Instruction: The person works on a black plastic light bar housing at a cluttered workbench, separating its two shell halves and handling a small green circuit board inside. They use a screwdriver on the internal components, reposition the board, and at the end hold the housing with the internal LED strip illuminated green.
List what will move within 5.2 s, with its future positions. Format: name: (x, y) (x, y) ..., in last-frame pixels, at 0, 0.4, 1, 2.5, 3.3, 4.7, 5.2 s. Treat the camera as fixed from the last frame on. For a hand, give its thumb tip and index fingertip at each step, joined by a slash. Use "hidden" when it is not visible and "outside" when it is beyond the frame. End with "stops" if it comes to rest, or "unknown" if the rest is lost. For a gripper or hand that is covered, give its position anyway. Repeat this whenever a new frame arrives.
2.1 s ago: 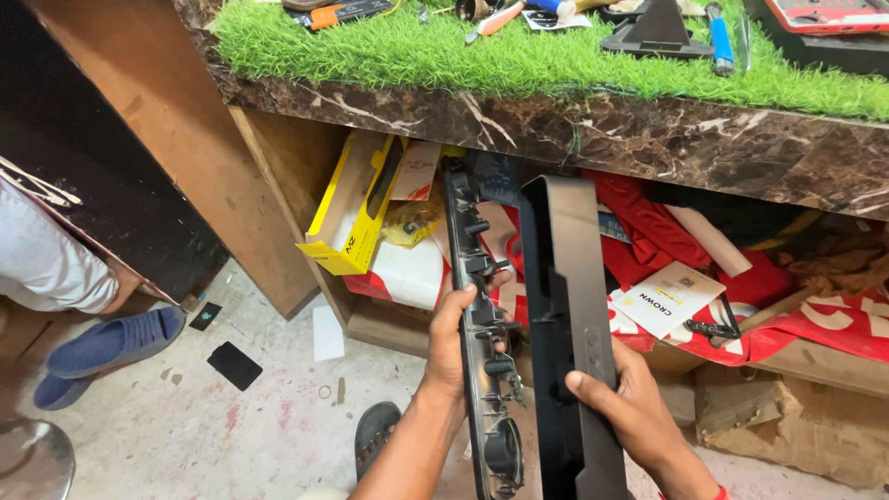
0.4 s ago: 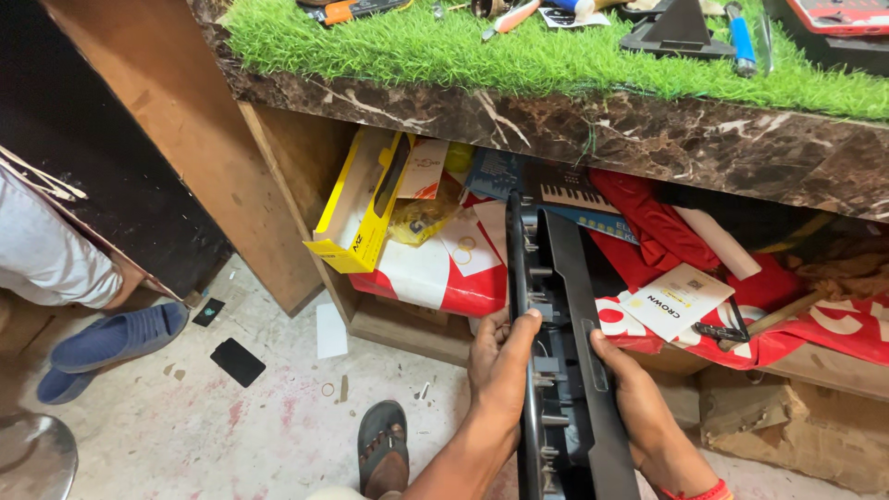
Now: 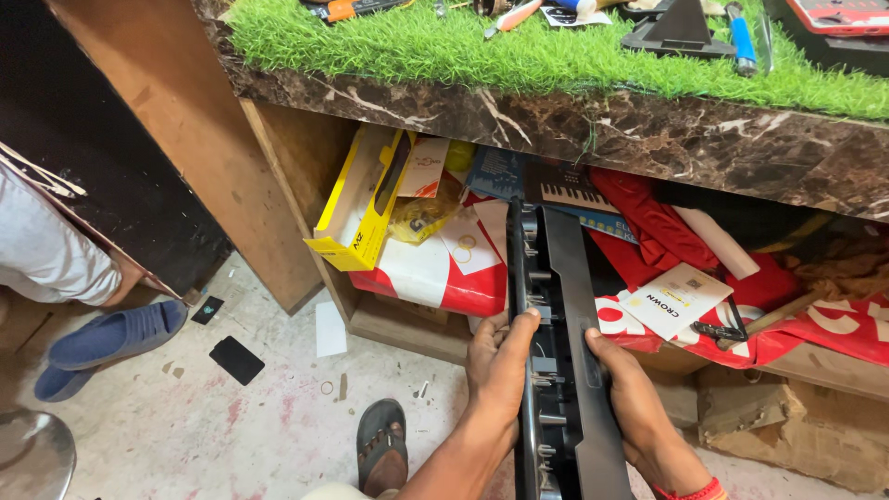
left hand: (531, 313)/(528, 313) (535, 315)/(530, 316) (541, 323)/(531, 320) (539, 327)/(527, 320) (550, 324)/(528, 314) stops

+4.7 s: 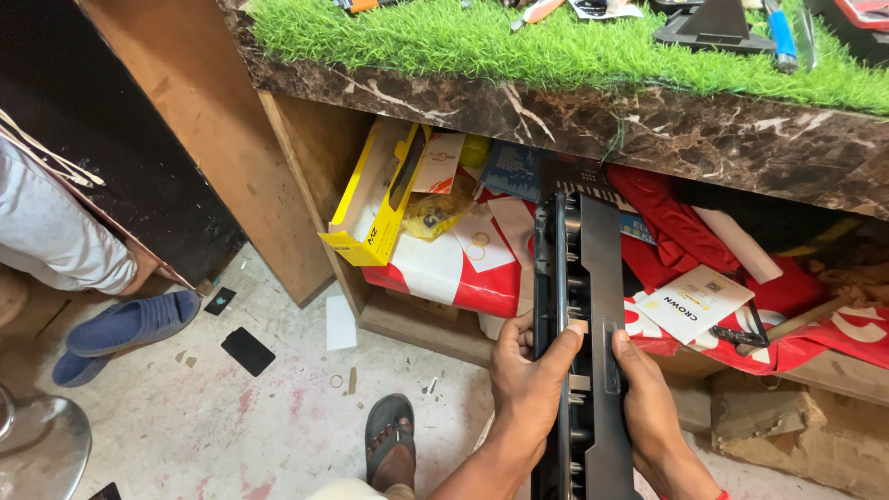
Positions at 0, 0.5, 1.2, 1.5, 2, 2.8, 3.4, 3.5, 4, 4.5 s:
black plastic front panel with LED strip: (558, 347) (560, 347) (555, 349) (555, 351) (557, 352) (565, 358) (553, 358) (553, 356) (546, 360) (565, 360)
black plastic rear housing shell: (603, 354) (602, 354) (600, 357) (601, 358) (601, 359) (607, 361) (592, 365) (592, 363) (583, 363) (600, 371)
left hand: (578, 328)/(553, 318) (577, 329)/(553, 314) (570, 327)/(551, 316) (571, 328)/(552, 317) (573, 331)/(552, 318) (582, 346)/(557, 327) (566, 334)/(551, 322) (563, 332)/(549, 324) (556, 335)/(543, 323) (564, 329)/(547, 315)
right hand: (623, 336)/(585, 339) (623, 333)/(587, 331) (621, 336)/(586, 335) (621, 338)/(585, 338) (619, 337)/(583, 341) (624, 337)/(589, 348) (611, 342)/(582, 349) (606, 340)/(578, 350) (602, 341)/(572, 348) (611, 345)/(597, 341)

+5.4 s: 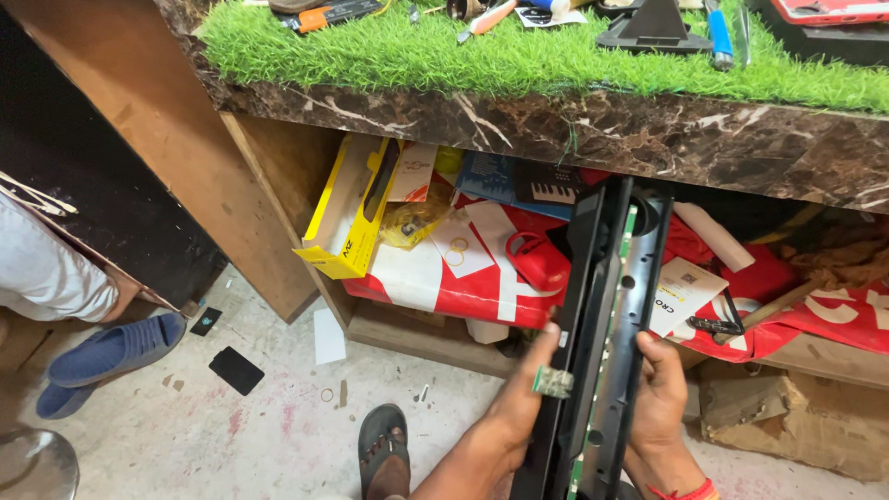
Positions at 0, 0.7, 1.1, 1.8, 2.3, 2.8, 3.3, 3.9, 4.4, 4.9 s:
black plastic front panel with LED strip: (620, 347) (589, 343) (588, 343) (589, 344) (584, 345) (513, 314) (474, 287) (490, 296) (494, 297) (521, 297)
black plastic rear housing shell: (567, 344) (544, 344) (543, 344) (547, 345) (542, 346) (481, 324) (442, 302) (460, 314) (466, 320) (486, 348)
small green circuit board: (553, 382) (573, 410) (574, 406) (570, 409) (566, 408) (482, 360) (461, 346) (464, 350) (483, 376) (478, 350)
small red and cream screwdriver: hidden (620, 350) (620, 349) (625, 350) (618, 354) (600, 365) (582, 356) (589, 361) (601, 351) (627, 358)
left hand: (545, 331)/(586, 350) (566, 341)/(564, 335) (564, 337)/(559, 333) (568, 335)/(574, 337) (561, 333)/(571, 336) (462, 288)/(511, 307) (429, 275)/(467, 280) (445, 276)/(483, 289) (440, 276)/(493, 288) (461, 276)/(495, 293)
right hand: (643, 330)/(596, 325) (579, 349)/(586, 313) (580, 343)/(586, 308) (585, 343)/(591, 305) (582, 343)/(584, 310) (551, 398)/(557, 332) (514, 442)/(549, 374) (527, 453)/(558, 401) (541, 430)/(565, 378) (582, 382)/(581, 363)

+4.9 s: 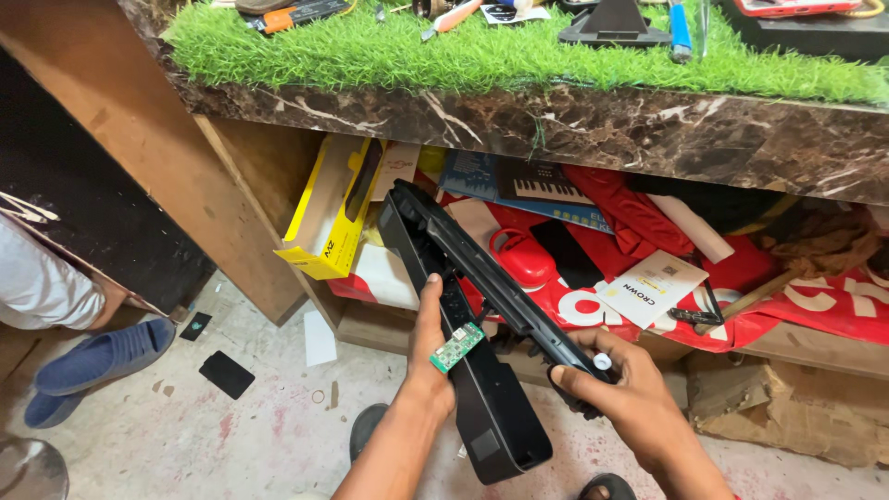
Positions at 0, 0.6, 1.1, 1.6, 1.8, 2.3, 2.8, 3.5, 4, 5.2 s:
black plastic front panel with LED strip: (497, 292) (505, 272) (485, 285) (428, 308) (431, 317) (468, 327) (489, 315) (465, 309) (451, 294) (443, 295)
black plastic rear housing shell: (465, 344) (438, 329) (455, 333) (453, 305) (460, 308) (521, 328) (539, 326) (553, 317) (540, 309) (523, 317)
small green circuit board: (457, 347) (478, 342) (480, 347) (497, 348) (503, 348) (520, 349) (521, 335) (532, 326) (513, 318) (501, 307)
small red and cream screwdriver: (603, 347) (611, 330) (601, 321) (561, 317) (583, 312) (562, 363) (574, 354) (596, 340) (589, 340) (574, 348)
left hand: (437, 274)/(473, 289) (414, 277)/(438, 287) (420, 286)/(458, 282) (384, 285)/(441, 281) (417, 286)/(459, 293) (453, 298)/(495, 303) (485, 300)/(514, 308) (489, 298)/(496, 305) (466, 278)/(484, 295) (476, 295)/(478, 290)
right hand: (560, 373)/(560, 355) (575, 369)/(570, 339) (531, 383)/(555, 334) (495, 418)/(516, 336) (511, 387)/(534, 335) (530, 374)/(514, 353) (524, 360)/(540, 340) (559, 343)/(554, 330) (558, 354)/(548, 324) (543, 364)/(533, 334)

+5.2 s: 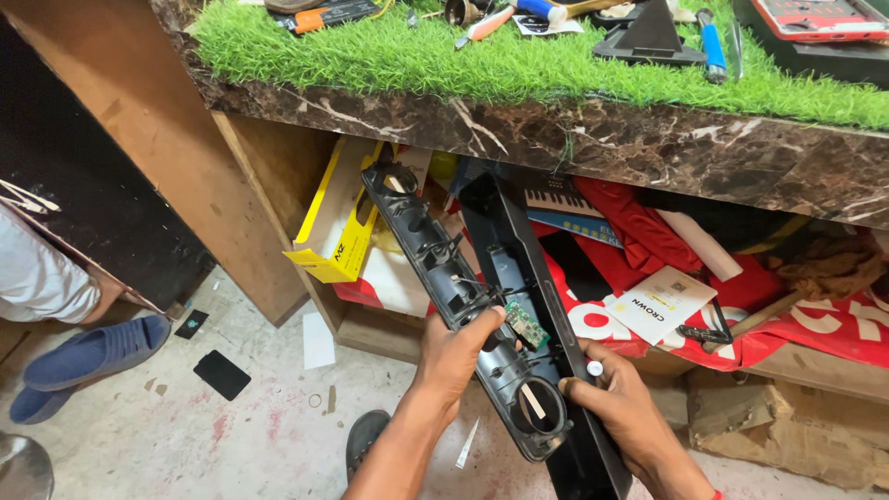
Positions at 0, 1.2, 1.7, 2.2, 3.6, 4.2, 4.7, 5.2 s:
black plastic front panel with LED strip: (464, 308) (497, 337) (521, 352) (536, 360) (530, 354) (526, 355) (526, 357) (524, 347)
black plastic rear housing shell: (542, 333) (564, 328) (574, 337) (590, 336) (580, 329) (572, 327) (568, 337) (569, 339)
small green circuit board: (524, 324) (544, 313) (566, 333) (585, 347) (579, 353) (588, 343) (593, 338) (586, 347)
small red and cream screwdriver: (594, 368) (609, 365) (677, 314) (664, 317) (650, 317) (673, 318) (674, 319) (647, 315)
left hand: (499, 311)/(500, 305) (516, 333)/(535, 319) (542, 354)/(558, 336) (557, 372)/(569, 359) (555, 367)/(568, 348) (557, 372)/(563, 346) (500, 346)/(557, 336) (508, 339)/(553, 329)
right hand: (563, 384)/(551, 351) (594, 369)/(560, 353) (600, 366)/(619, 343) (594, 368)/(613, 343) (596, 366)/(600, 343) (604, 358)/(611, 336) (613, 347)/(618, 338) (602, 355)/(604, 335)

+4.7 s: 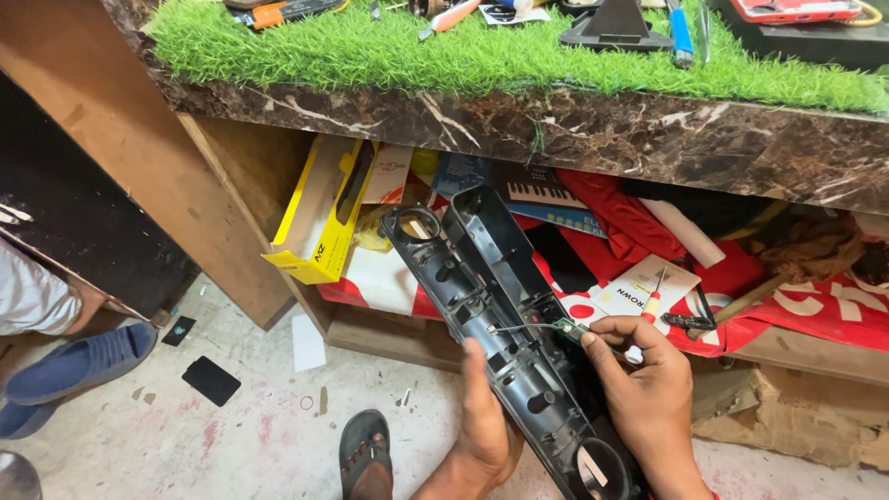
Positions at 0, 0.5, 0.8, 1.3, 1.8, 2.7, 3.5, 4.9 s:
black plastic front panel with LED strip: (503, 353) (500, 342) (502, 337) (499, 344) (508, 344) (510, 337) (519, 339) (526, 342)
black plastic rear housing shell: (545, 331) (545, 333) (547, 330) (536, 340) (540, 345) (538, 348) (548, 346) (553, 349)
small green circuit board: (571, 331) (564, 340) (572, 335) (565, 338) (553, 344) (561, 338) (557, 341) (564, 336)
small red and cream screwdriver: (650, 308) (624, 306) (642, 307) (634, 312) (613, 319) (628, 312) (623, 318) (634, 309)
left hand: (476, 343)/(535, 330) (483, 336)/(530, 323) (499, 345)/(501, 306) (500, 347)/(484, 306) (511, 348)/(508, 328) (509, 349)/(513, 318) (523, 362)/(523, 332) (536, 366)/(527, 326)
right hand: (591, 339)/(595, 330) (580, 347)/(582, 327) (585, 341)/(587, 334) (578, 345)/(580, 337) (566, 352)/(568, 342) (572, 347)/(577, 337) (570, 350)/(576, 339) (576, 345)/(582, 332)

